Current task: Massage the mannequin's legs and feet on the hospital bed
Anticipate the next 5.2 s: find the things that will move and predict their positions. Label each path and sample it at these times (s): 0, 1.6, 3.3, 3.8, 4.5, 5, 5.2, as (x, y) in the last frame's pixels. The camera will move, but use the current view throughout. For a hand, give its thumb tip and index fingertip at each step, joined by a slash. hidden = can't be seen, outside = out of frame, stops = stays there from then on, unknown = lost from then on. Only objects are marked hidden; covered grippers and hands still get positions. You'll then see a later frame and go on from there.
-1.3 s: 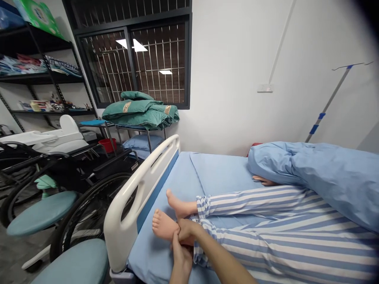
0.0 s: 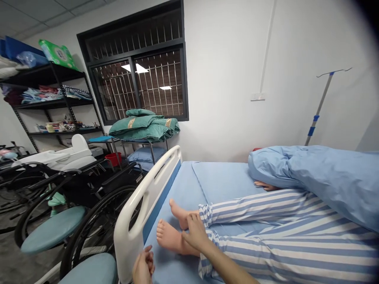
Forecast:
right hand: (186, 233)/(186, 224) (189, 231)/(188, 216) stops

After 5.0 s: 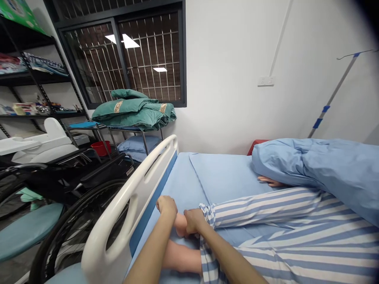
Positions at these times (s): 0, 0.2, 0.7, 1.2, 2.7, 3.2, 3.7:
left hand: (171, 207)/(170, 208) (171, 208)/(170, 210) (174, 206)/(174, 207) (167, 210)/(168, 210) (175, 212)/(175, 214) (169, 217)/(169, 207) unknown

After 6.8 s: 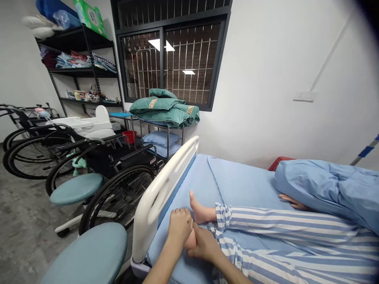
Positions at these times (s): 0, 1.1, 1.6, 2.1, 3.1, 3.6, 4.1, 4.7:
mannequin's left foot: (190, 238) (191, 238) (189, 236) (186, 235) (188, 236) (186, 232) (185, 234) (185, 239)
left hand: (188, 218)/(187, 215) (182, 217)/(182, 217) (184, 213)/(183, 212) (186, 212)/(186, 217) (185, 215)/(185, 217) (181, 216)/(182, 220) (182, 218)/(182, 219) (182, 221)/(183, 224)
right hand: (192, 255)/(191, 232) (189, 256)/(193, 235) (188, 254)/(193, 233) (190, 255)/(193, 232) (189, 255)/(193, 233) (188, 258)/(194, 234) (199, 228)/(197, 223) (200, 229)/(202, 213)

